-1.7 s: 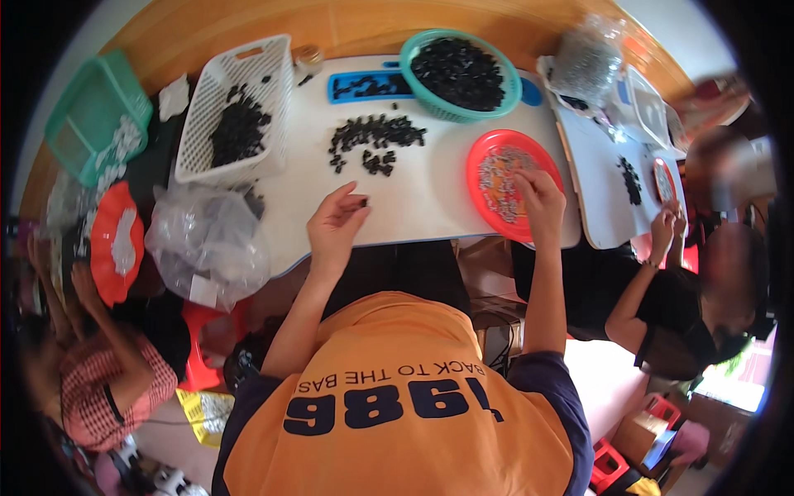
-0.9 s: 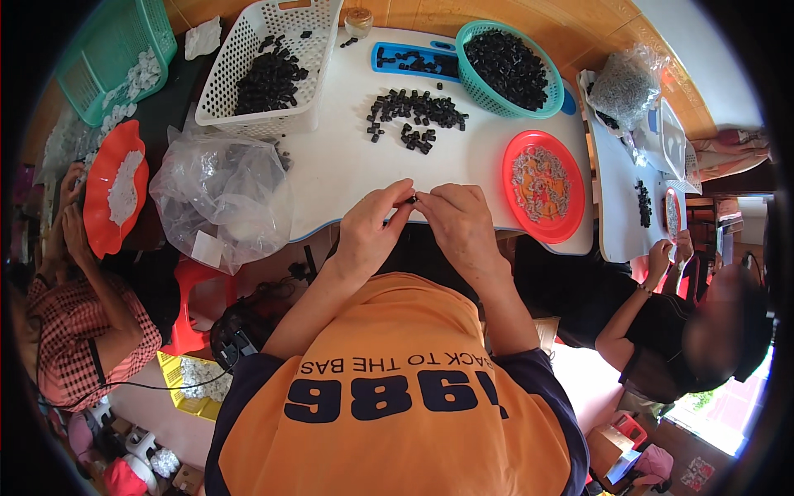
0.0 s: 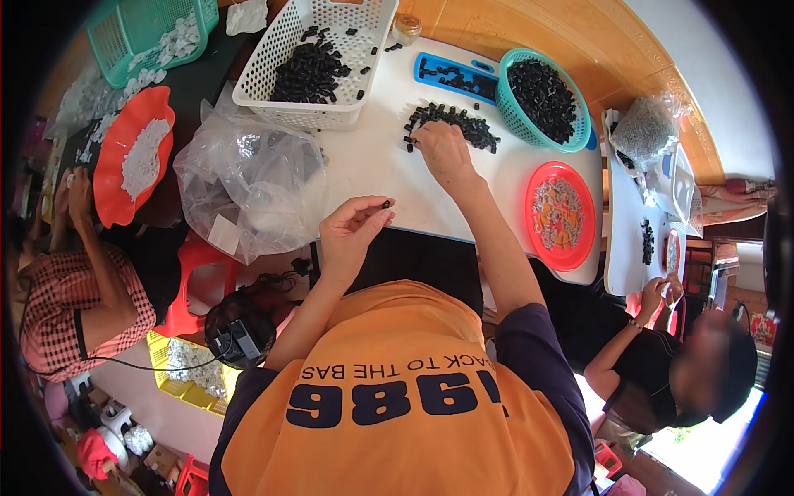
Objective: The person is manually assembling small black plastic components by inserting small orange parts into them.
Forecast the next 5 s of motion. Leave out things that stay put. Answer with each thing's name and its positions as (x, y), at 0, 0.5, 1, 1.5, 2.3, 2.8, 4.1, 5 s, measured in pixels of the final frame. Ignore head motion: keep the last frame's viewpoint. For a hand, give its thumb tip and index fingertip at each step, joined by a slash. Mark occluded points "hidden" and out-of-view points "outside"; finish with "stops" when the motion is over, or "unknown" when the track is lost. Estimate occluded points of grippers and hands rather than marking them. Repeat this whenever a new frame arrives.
small black plastic shell: (387, 203) (393, 194) (411, 206) (409, 210) (419, 222) (428, 229) hidden hidden
small black plastic insert: hidden (417, 177) (418, 205) (413, 212) (420, 223) (429, 230) hidden hidden
left hand: (382, 214)/(385, 200) (386, 202)/(393, 186) (398, 209)/(406, 199) (400, 214)/(407, 198) (406, 219)/(412, 204) (411, 229)/(427, 221) (350, 89)/(356, 79) (391, 162)/(388, 152)
right hand: (421, 144)/(419, 143) (420, 181)/(415, 170) (422, 214)/(422, 201) (416, 222)/(418, 214) (410, 237)/(411, 211) (418, 242)/(418, 222) (468, 232)/(468, 211) (579, 223)/(581, 218)

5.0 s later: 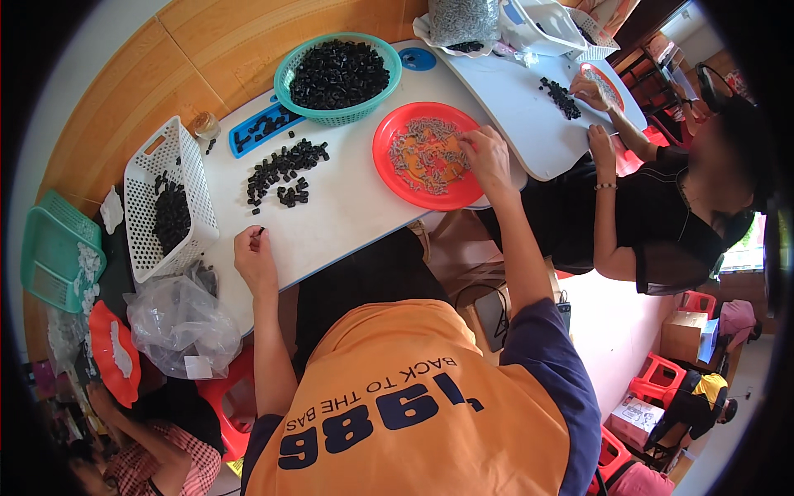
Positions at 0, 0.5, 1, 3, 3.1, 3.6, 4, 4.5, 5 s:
small black plastic shell: (261, 231) (258, 230) (307, 237) (279, 246) (273, 247) (288, 260) (288, 262) (284, 263) (293, 272)
small black plastic insert: hidden hidden hidden (282, 187) (275, 195) (292, 257) (288, 261) (286, 262) (295, 272)
left hand: (265, 234)/(258, 228) (262, 233)/(255, 226) (310, 246)/(300, 231) (282, 251)/(277, 244) (277, 253)/(272, 245) (282, 272)/(279, 256) (281, 271)/(281, 260) (276, 271)/(276, 259) (287, 278)/(287, 254)
right hand: (464, 143)/(463, 136) (457, 136)/(454, 131) (355, 208)/(346, 201) (275, 198)/(273, 192) (279, 211)/(281, 206) (301, 258)/(291, 249) (298, 261)/(289, 252) (294, 265)/(286, 255) (296, 287)/(284, 265)

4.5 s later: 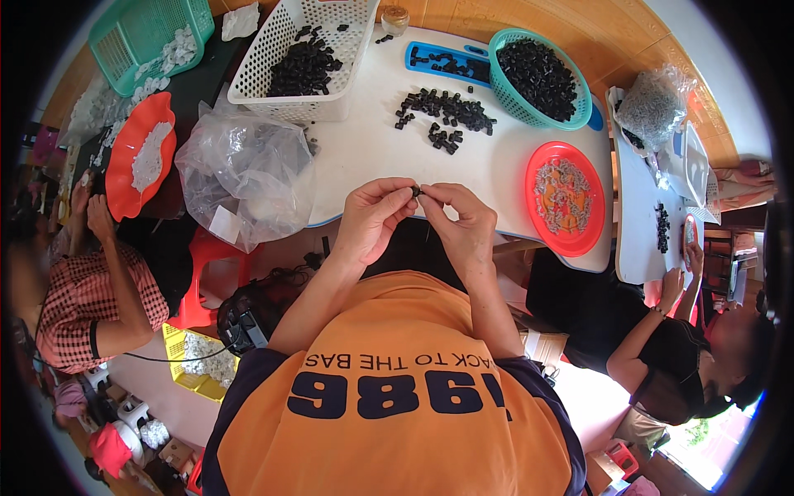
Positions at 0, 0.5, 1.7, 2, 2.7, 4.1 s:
small black plastic shell: (416, 191) (417, 205) (418, 210) (419, 213) hidden hidden
small black plastic insert: (418, 192) (419, 206) (419, 211) (420, 214) hidden hidden
left hand: (402, 192)/(408, 182) (408, 207)/(418, 185) (406, 215)/(417, 208) (406, 214)/(418, 211) (396, 199)/(403, 196) (373, 158)/(371, 146)
right hand: (426, 200)/(426, 187) (413, 220)/(415, 193) (414, 225)/(415, 200) (416, 226)/(416, 202) (412, 229)/(420, 189) (585, 200)/(587, 194)

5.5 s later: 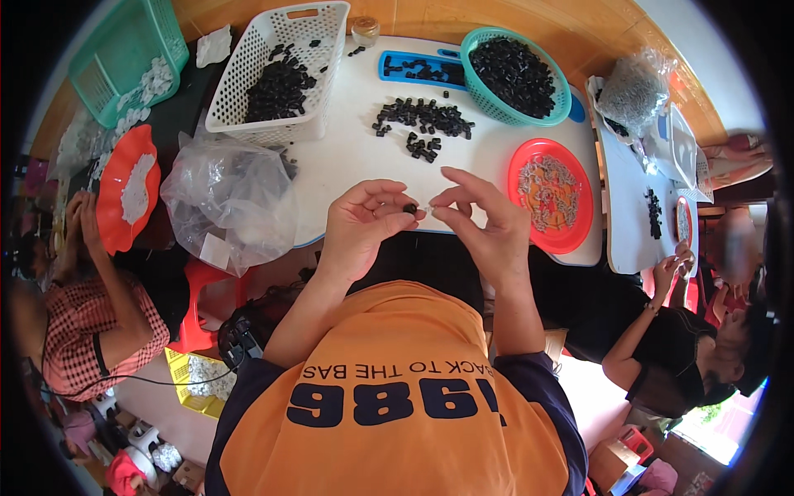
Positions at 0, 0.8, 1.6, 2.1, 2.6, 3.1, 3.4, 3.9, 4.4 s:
small black plastic shell: (409, 208) (395, 230) (369, 226) (375, 199) (384, 206) (390, 212) (387, 226) (383, 227) (391, 226)
small black plastic insert: hidden hidden hidden (390, 197) (390, 205) (393, 213) (390, 227) (384, 228) (392, 227)
left hand: (404, 220)/(403, 191) (391, 237)/(390, 222) (366, 237)/(360, 218) (370, 212)/(367, 196) (373, 217)/(375, 199) (379, 213)/(385, 196) (378, 224)/(391, 194) (374, 225)/(390, 201) (377, 229)/(399, 209)
right hand: (441, 213)/(446, 170) (401, 235)/(388, 201) (396, 129)/(392, 122) (396, 205)/(388, 189) (397, 215)/(391, 200) (395, 227)/(393, 206) (385, 249)/(376, 217) (378, 243)/(372, 216) (384, 241)/(380, 221)

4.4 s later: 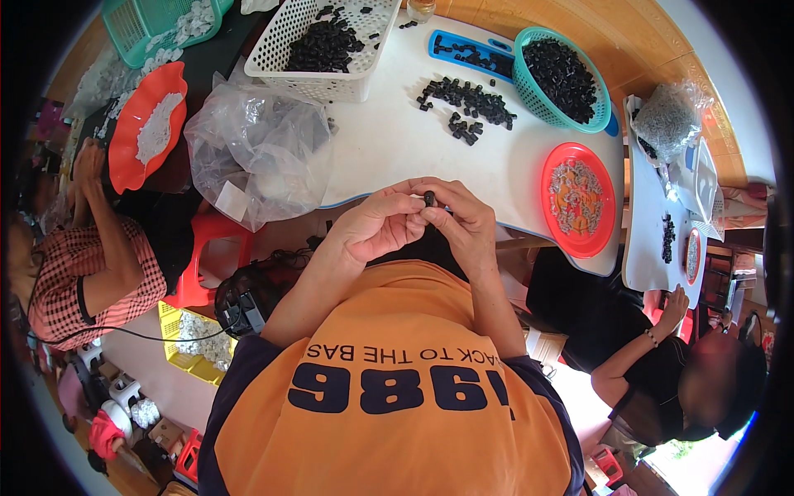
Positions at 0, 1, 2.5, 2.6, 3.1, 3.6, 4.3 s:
small black plastic shell: hidden hidden (410, 117) (403, 121) (408, 126) (413, 132) (475, 190)
left hand: (415, 199)/(438, 184) (413, 208)/(427, 204) (409, 120)/(411, 112) (404, 127)/(405, 121) (408, 135)/(412, 128) (410, 137)/(411, 125) (463, 198)/(471, 182)
right hand: (421, 213)/(419, 191) (416, 225)/(421, 202) (601, 251)/(603, 242) (605, 239)/(608, 232) (590, 203)/(591, 196) (609, 205)/(608, 198) (488, 197)/(492, 184)

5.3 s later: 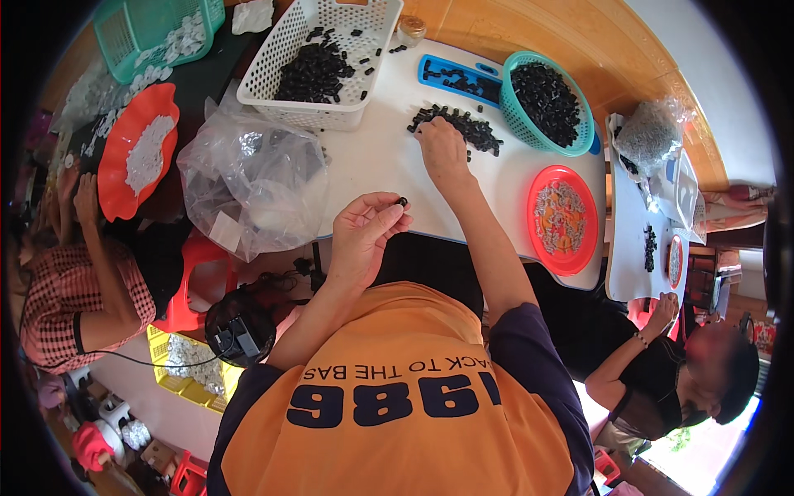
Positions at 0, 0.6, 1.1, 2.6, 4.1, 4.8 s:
small black plastic shell: (402, 201) (416, 204) (428, 216) (431, 227) hidden hidden
small black plastic insert: hidden (444, 199) (434, 214) (432, 228) hidden hidden
left hand: (393, 209)/(394, 197) (406, 213)/(409, 197) (420, 228)/(424, 210) (416, 230)/(428, 217) (338, 54)/(349, 49) (420, 154)/(429, 148)
right hand: (421, 136)/(424, 135) (449, 204)/(442, 193) (436, 219)/(437, 212) (418, 244)/(418, 219) (455, 261)/(463, 230) (469, 264)/(469, 251)

